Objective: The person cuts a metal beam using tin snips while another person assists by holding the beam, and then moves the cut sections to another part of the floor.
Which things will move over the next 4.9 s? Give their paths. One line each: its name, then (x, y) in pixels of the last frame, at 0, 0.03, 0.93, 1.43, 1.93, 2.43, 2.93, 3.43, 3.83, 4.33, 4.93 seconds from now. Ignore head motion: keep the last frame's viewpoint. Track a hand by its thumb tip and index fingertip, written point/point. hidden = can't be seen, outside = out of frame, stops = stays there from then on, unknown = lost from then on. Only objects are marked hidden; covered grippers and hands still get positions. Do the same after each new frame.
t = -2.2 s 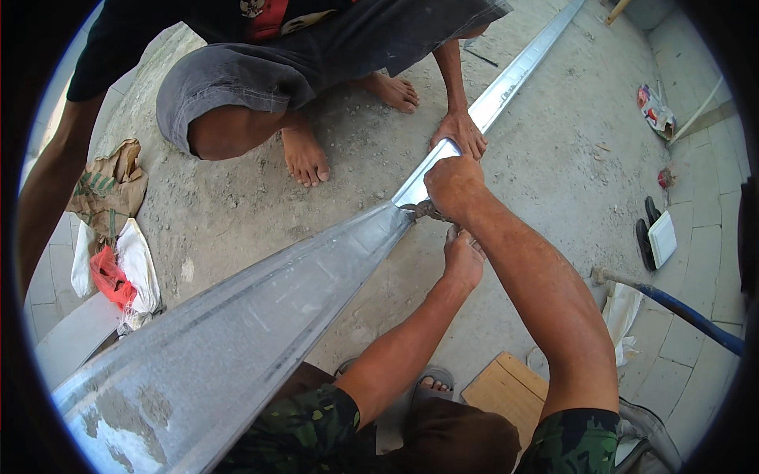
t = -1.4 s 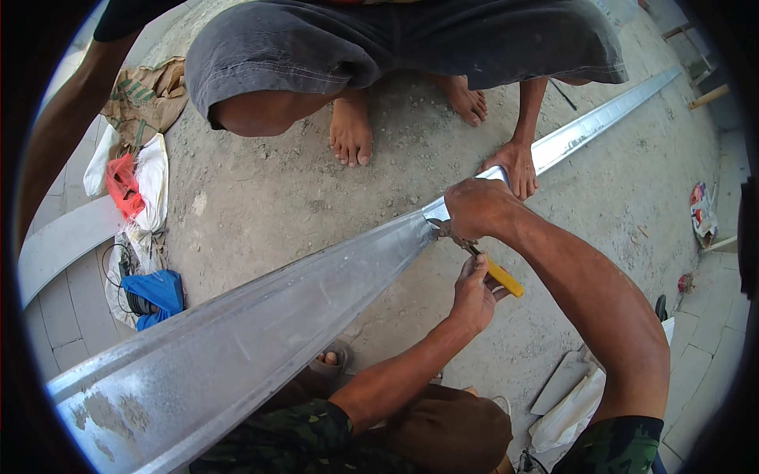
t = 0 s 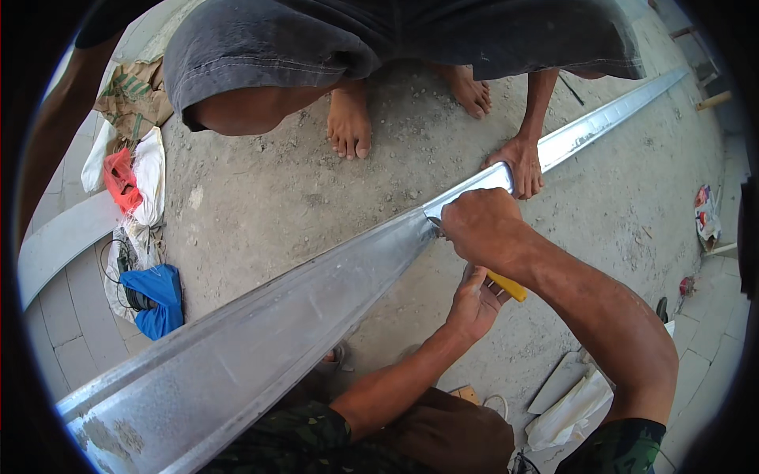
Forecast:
yellow-handled tin snips: (491, 275) (494, 281) (460, 240) (474, 273) (469, 260) (468, 253) (474, 255) (478, 240) (455, 236) (472, 252) (448, 234)
left hand: (482, 261)/(491, 254) (482, 263)/(491, 255) (482, 270)/(483, 256) (470, 260)/(476, 252) (451, 228)/(490, 230) (451, 215)/(491, 219) (467, 216)/(494, 220) (463, 202)/(490, 212) (473, 227)/(491, 233) (481, 245)/(486, 250) (460, 236)/(463, 241)
right hand: (469, 230)/(468, 228) (471, 235)/(470, 234) (481, 253)/(480, 250) (463, 240)/(464, 237) (460, 236)/(461, 226) (457, 226)/(456, 211) (465, 232)/(470, 217) (467, 209)/(468, 194) (484, 251)/(489, 246) (486, 288)/(500, 264) (455, 273)/(464, 257)

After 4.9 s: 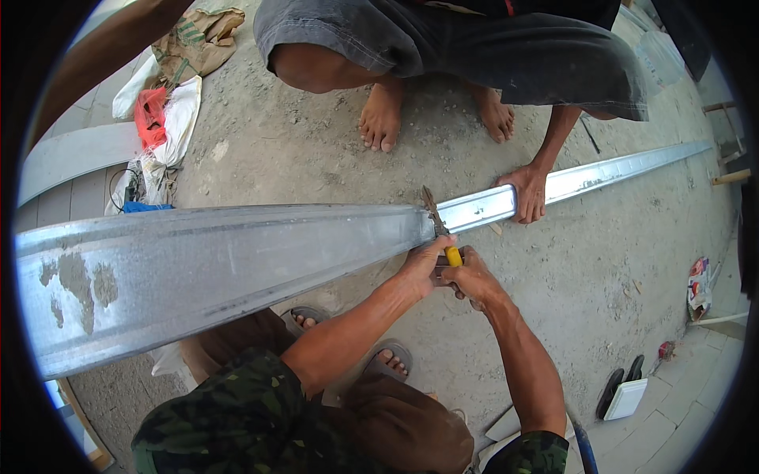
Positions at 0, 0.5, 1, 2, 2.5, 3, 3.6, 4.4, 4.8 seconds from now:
yellow-handled tin snips: (445, 238) (461, 292) (458, 283) (492, 248) (478, 252) (524, 270) (508, 273) (495, 265) (486, 262)
long galvanized metal beam: (429, 222) (429, 222) (441, 218) (485, 186) (496, 189) (522, 202) (527, 204) (500, 203) (488, 206)
left hand: (455, 241)/(457, 249) (421, 277)/(401, 269) (409, 250)/(373, 223) (459, 195)/(432, 167) (467, 204)/(442, 170) (481, 227)/(470, 158) (488, 227)/(475, 151) (467, 214)/(441, 185) (454, 221)/(426, 198)
right hand: (444, 274)/(455, 263) (456, 331)/(467, 307) (454, 324)/(467, 295) (479, 294)/(498, 262) (460, 295)/(483, 265) (491, 302)/(522, 280) (474, 295)/(501, 278) (494, 306)/(493, 280) (486, 304)/(490, 276)

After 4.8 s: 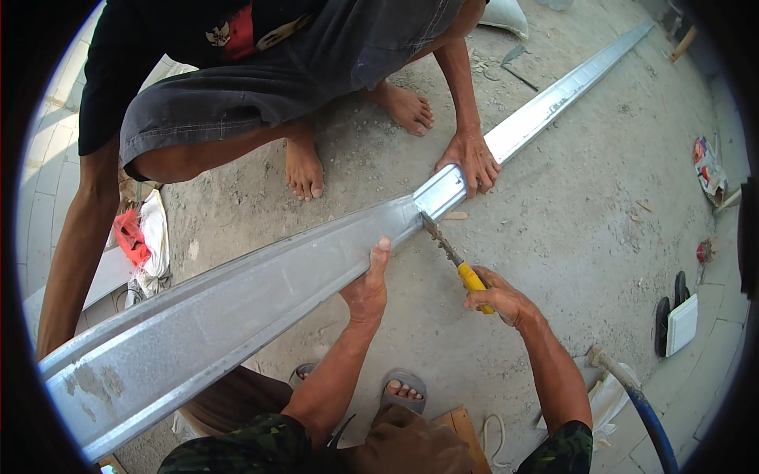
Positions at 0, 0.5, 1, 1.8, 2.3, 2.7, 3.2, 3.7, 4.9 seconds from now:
left hand: (383, 241)/(350, 230) (386, 239)/(348, 232) (390, 241)/(344, 231) (400, 249)/(370, 229) (390, 249)/(368, 227) (390, 254)/(356, 232) (389, 255)/(366, 228) (385, 266)/(367, 238) (389, 266)/(364, 236)
right hand: (469, 306)/(473, 272) (468, 304)/(471, 262) (475, 301)/(475, 262) (475, 287)/(481, 269) (477, 283)/(485, 268) (475, 293)/(477, 261) (473, 290)/(474, 270) (475, 299)/(477, 279) (468, 300)/(474, 283)

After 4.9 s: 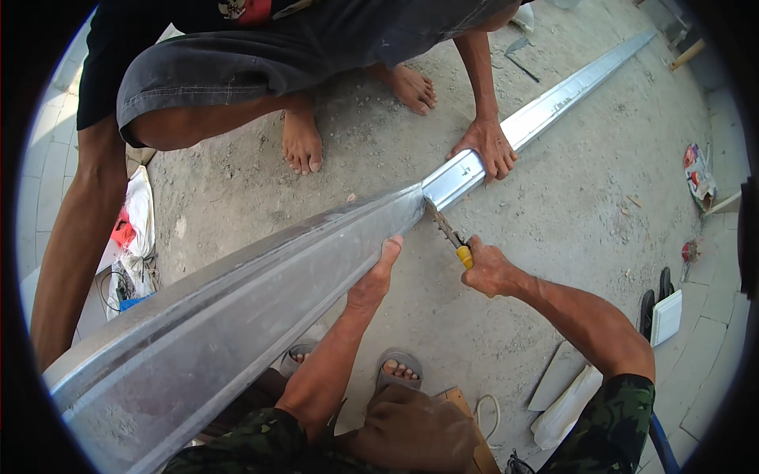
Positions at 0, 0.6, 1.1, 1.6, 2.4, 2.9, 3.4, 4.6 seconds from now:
yellow-handled tin snips: (458, 243) (463, 249) (459, 243) (455, 245) (462, 251) (463, 250) (458, 276) (473, 306)
left hand: (397, 242)/(371, 211) (394, 243)/(369, 216) (395, 247)/(361, 213) (460, 250)/(462, 256) (482, 252)/(485, 259) (487, 258)/(484, 264) (403, 263)/(367, 233) (440, 189)/(405, 161)
right hand: (470, 280)/(474, 263) (470, 282)/(476, 267) (469, 279)/(472, 265) (465, 278)/(475, 257) (476, 283)/(484, 274) (474, 284)/(481, 274) (471, 318)/(473, 295) (466, 351)/(476, 332)

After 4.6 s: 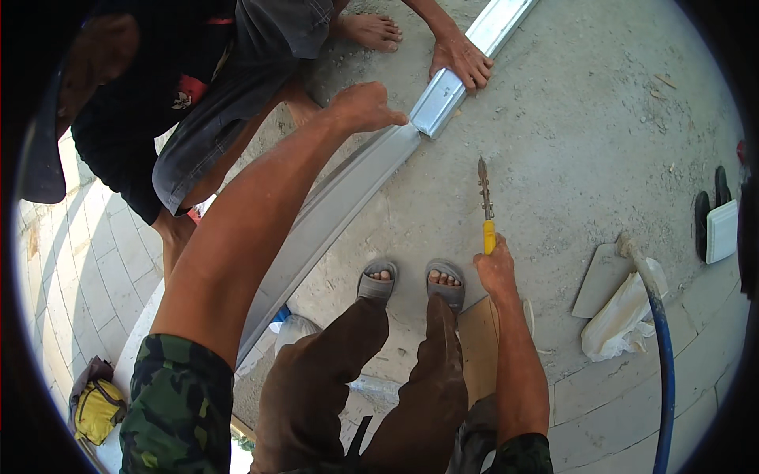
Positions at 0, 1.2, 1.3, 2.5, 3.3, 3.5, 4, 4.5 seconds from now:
yellow-handled tin snips: (487, 213) (470, 159) (468, 158) (482, 121) (476, 121) (475, 124) (496, 96) (461, 64)
long galvanized metal beam: (415, 127) (413, 145) (413, 144) (415, 149) (451, 120) (470, 101) (371, 247) (425, 137)
left hand: (404, 126)/(372, 111) (363, 176)/(381, 200) (363, 176)/(383, 201) (391, 215)/(377, 168) (392, 219)/(383, 175) (395, 214)/(386, 172) (395, 204)/(387, 169) (392, 187)/(379, 162)
right hand: (482, 258)/(497, 237) (510, 182)/(504, 170) (508, 181)/(504, 169) (516, 133)/(507, 107) (503, 123)/(503, 116) (499, 123)/(504, 125) (507, 98)/(514, 99) (496, 34)/(458, 41)

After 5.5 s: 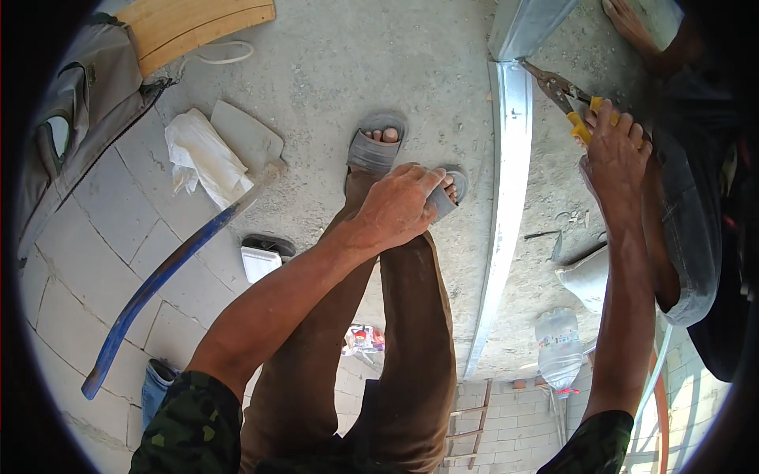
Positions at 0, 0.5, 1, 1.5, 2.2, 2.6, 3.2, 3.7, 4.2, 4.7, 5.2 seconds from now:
yellow-handled tin snips: (575, 107) (587, 80) (587, 71) (585, 69) (587, 72) (589, 73) (589, 68) (591, 65) (593, 62) (587, 58) (581, 56)
left hand: (430, 207)/(440, 170) (408, 202)/(411, 167) (383, 199)/(388, 166) (341, 187)/(346, 156) (330, 201)/(333, 171) (343, 203)/(343, 174) (351, 218)/(348, 189) (381, 194)/(381, 165) (508, 168)/(504, 146) (589, 33)/(604, 37) (589, 32)/(596, 31)
right hand: (604, 140)/(610, 110) (614, 108)/(610, 59) (633, 89)/(613, 48) (627, 87)/(604, 44) (621, 84)/(605, 57) (622, 84)/(608, 60) (619, 82)/(608, 55) (632, 81)/(595, 46) (633, 76)/(593, 42) (624, 69)/(600, 57) (623, 64)/(601, 45)

